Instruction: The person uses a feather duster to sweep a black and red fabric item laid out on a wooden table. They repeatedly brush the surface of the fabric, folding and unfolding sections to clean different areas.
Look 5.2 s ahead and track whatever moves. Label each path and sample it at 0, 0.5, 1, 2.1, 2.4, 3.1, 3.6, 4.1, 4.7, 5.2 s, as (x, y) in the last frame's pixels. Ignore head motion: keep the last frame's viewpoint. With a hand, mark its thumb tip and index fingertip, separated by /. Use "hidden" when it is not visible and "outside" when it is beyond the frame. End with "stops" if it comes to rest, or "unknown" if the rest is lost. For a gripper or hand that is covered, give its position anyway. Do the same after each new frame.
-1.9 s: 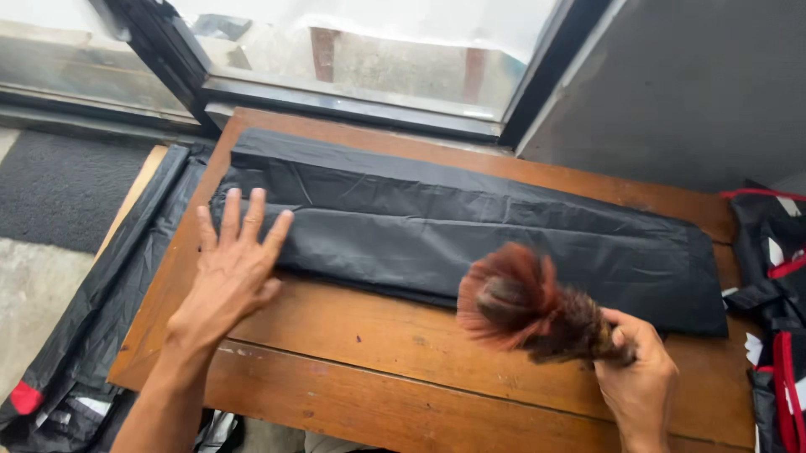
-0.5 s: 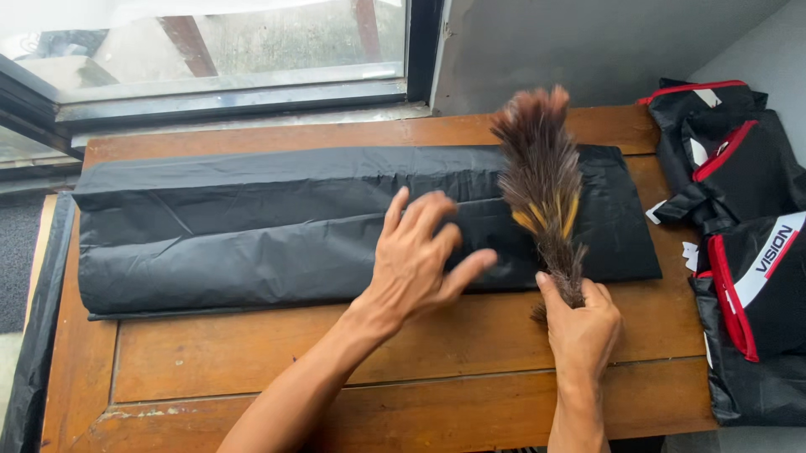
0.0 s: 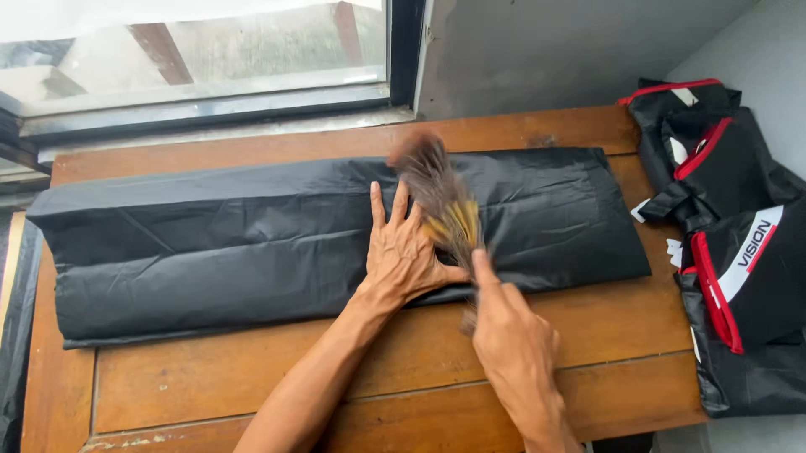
feather duster: (453, 224) (472, 209) (509, 157) (531, 205) (531, 205) (526, 201) (350, 206) (331, 231) (319, 230) (142, 256)
long folded black fabric: (346, 242) (344, 243) (344, 235) (344, 233) (348, 237) (303, 252) (304, 251) (371, 246) (335, 256) (317, 261)
left hand: (481, 274)/(456, 207) (483, 277)/(451, 189) (479, 281)/(450, 189) (468, 273)/(443, 184) (395, 262)/(352, 176) (317, 272)/(240, 193) (319, 277)/(234, 194) (362, 280)/(285, 198) (265, 279)/(212, 221) (139, 264)/(117, 228)
right hand: (486, 294)/(488, 250) (518, 278)/(510, 239) (522, 243)/(516, 204) (428, 196)/(437, 171) (422, 204)/(440, 173) (518, 276)/(534, 236) (374, 280)/(371, 237) (363, 290)/(362, 246) (355, 295)/(347, 252) (182, 333)/(183, 297)

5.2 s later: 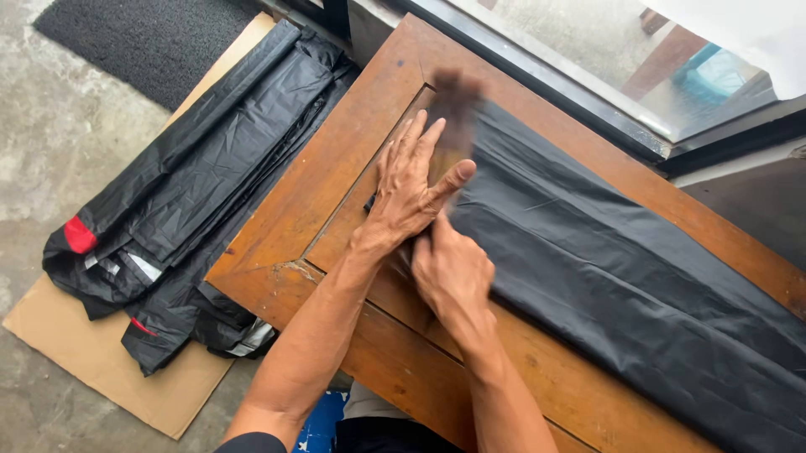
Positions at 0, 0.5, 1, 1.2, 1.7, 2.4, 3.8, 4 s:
feather duster: (451, 157) (593, 233) (424, 89) (459, 160) (712, 369) outside (790, 410) (665, 334)
long folded black fabric: (604, 277) (614, 280) (590, 260) (590, 260) (615, 273) (600, 274) (604, 287) (605, 287)
left hand: (469, 169)/(443, 120) (453, 183)/(430, 122) (484, 165)/(477, 108) (476, 166)/(463, 106) (503, 223)/(511, 151) (660, 337)/(687, 283) (655, 384)/(696, 295) (655, 384)/(691, 294)
right hand: (429, 240)/(436, 208) (546, 289)/(565, 255) (410, 232)/(416, 233) (448, 244)/(447, 204) (683, 429)/(701, 395) (788, 451)/(805, 419) outside/(796, 445) (694, 415)/(715, 382)

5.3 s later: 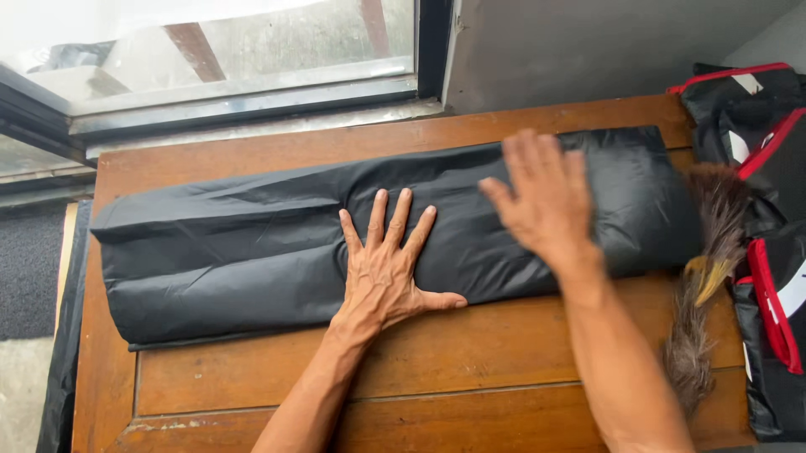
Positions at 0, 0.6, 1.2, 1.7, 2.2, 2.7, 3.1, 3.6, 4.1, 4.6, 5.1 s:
feather duster: (708, 277) (708, 277) (708, 277) (708, 277) (708, 277) (708, 277) (708, 277) (708, 277) (722, 254) (784, 320) (422, 218)
left hand: (463, 307)/(433, 210) (472, 310)/(443, 212) (521, 242)/(494, 198) (432, 214)/(408, 169) (348, 222)/(311, 180) (237, 230)/(204, 199) (204, 233)/(171, 203) (199, 234)/(162, 204) (196, 228)/(155, 197) (216, 245)/(169, 210) (175, 237)/(133, 216)
right hand: (483, 179)/(509, 140) (507, 228)/(526, 176) (498, 219)/(516, 179) (497, 218)/(515, 178) (441, 219)/(460, 175) (327, 233)/(340, 187) (254, 243)/(269, 188) (301, 224)/(329, 169) (642, 296)/(691, 265) (701, 374)/(729, 355) (381, 298)/(392, 259)

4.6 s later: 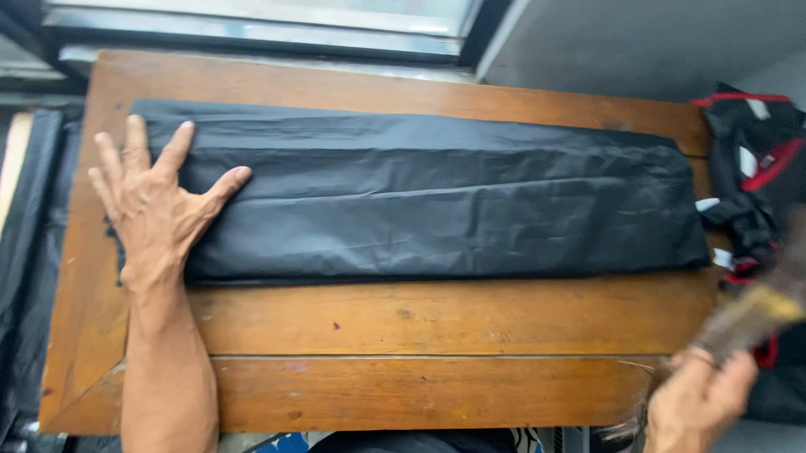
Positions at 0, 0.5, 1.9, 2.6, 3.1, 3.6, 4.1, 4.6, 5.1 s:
feather duster: (753, 315) (446, 184) (215, 196) (607, 219) (203, 212) (360, 200) (470, 207) (431, 224) (185, 231)
long folded black fabric: (422, 199) (415, 200) (383, 200) (407, 202) (381, 201) (386, 211) (391, 208) (411, 215) (367, 206)
left hand: (245, 173)/(190, 126) (194, 157)/(147, 124) (132, 157)/(132, 139) (185, 160)/(152, 133) (141, 161)/(126, 132) (258, 213)/(232, 167) (350, 277)/(349, 280) (285, 221)/(245, 190) (167, 246)/(126, 197)
right hand: (697, 352)/(721, 337) (418, 254)/(429, 217) (218, 272)/(216, 217) (574, 268)/(589, 237) (226, 292)/(217, 232) (371, 269)/(366, 216) (462, 283)/(472, 238) (433, 294)/(431, 246) (226, 308)/(198, 255)

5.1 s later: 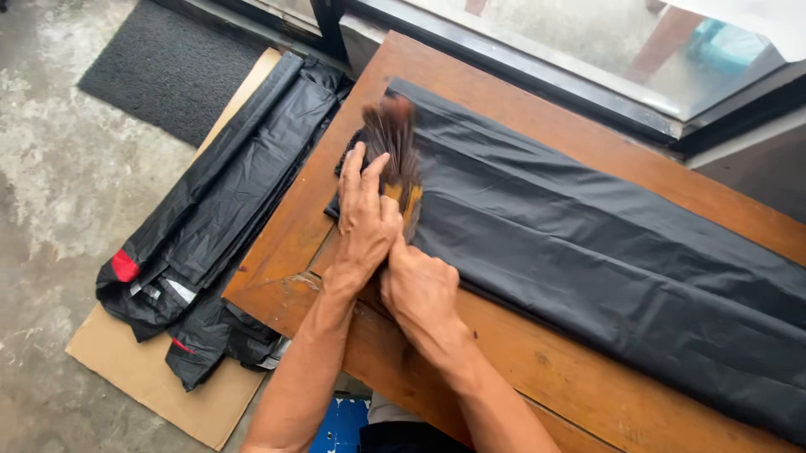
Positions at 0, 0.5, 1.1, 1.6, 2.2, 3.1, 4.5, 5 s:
feather duster: (401, 195) (505, 214) (729, 311) outside outside outside stops
long folded black fabric: (573, 245) (580, 257) (587, 262) (576, 258) (560, 254) (565, 259) stops
left hand: (383, 200)/(383, 151) (414, 184)/(386, 142) (648, 267)/(659, 207) (650, 305)/(670, 234) (657, 319)/(653, 240) (693, 346)/(714, 253) (693, 338)/(737, 259) (702, 350)/(736, 259)
right hand: (400, 272)/(402, 218) (488, 289)/(494, 241) (611, 348)/(637, 303) (794, 442)/outside outside (722, 282)/(796, 268) (765, 332)/outside outside

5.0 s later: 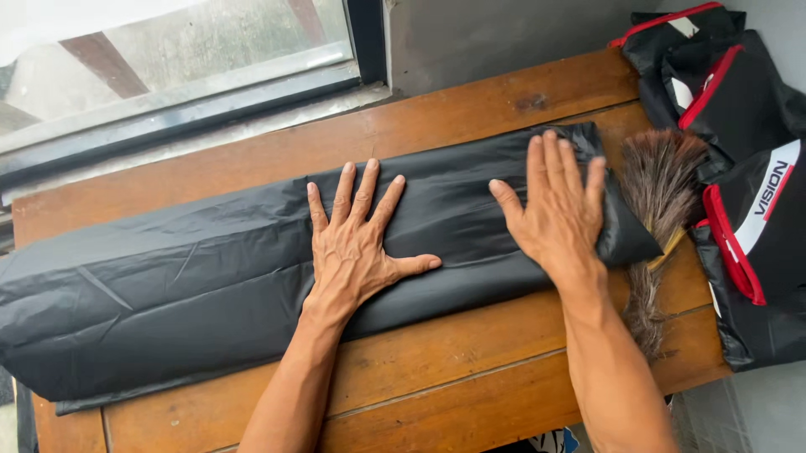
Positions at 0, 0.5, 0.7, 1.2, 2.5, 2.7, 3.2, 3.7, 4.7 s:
left hand: (439, 263)/(402, 177) (439, 262)/(402, 178) (439, 265)/(401, 179) (429, 259)/(399, 181) (314, 273)/(240, 201) (276, 253)/(239, 203) (324, 269)/(249, 200) (351, 275)/(337, 234) (436, 301)/(408, 293)
right hand: (499, 182)/(544, 137) (449, 251)/(486, 186) (553, 228)/(602, 188) (384, 230)/(411, 170) (354, 224)/(373, 165) (251, 271)/(257, 207) (416, 183)/(461, 137) (354, 289)/(367, 234) (432, 309)/(442, 254)

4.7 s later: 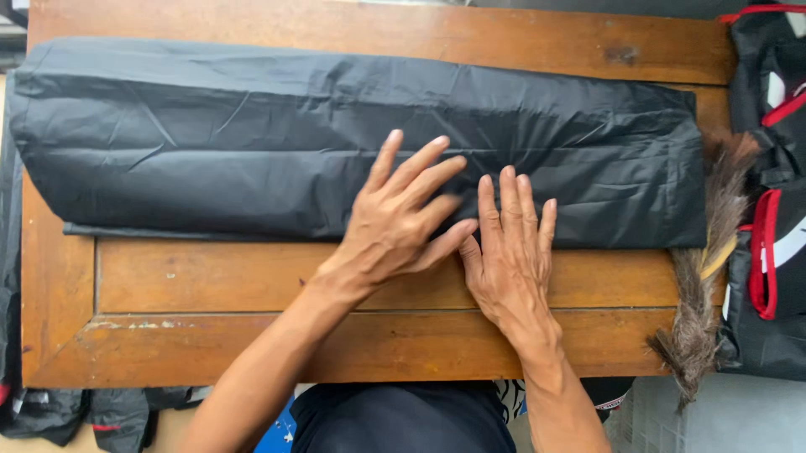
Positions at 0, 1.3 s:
feather duster: (709, 262) (538, 215)
left hand: (475, 219)/(446, 206) (498, 234)/(482, 155)
right hand: (460, 233)/(487, 179) (539, 284)/(561, 246)

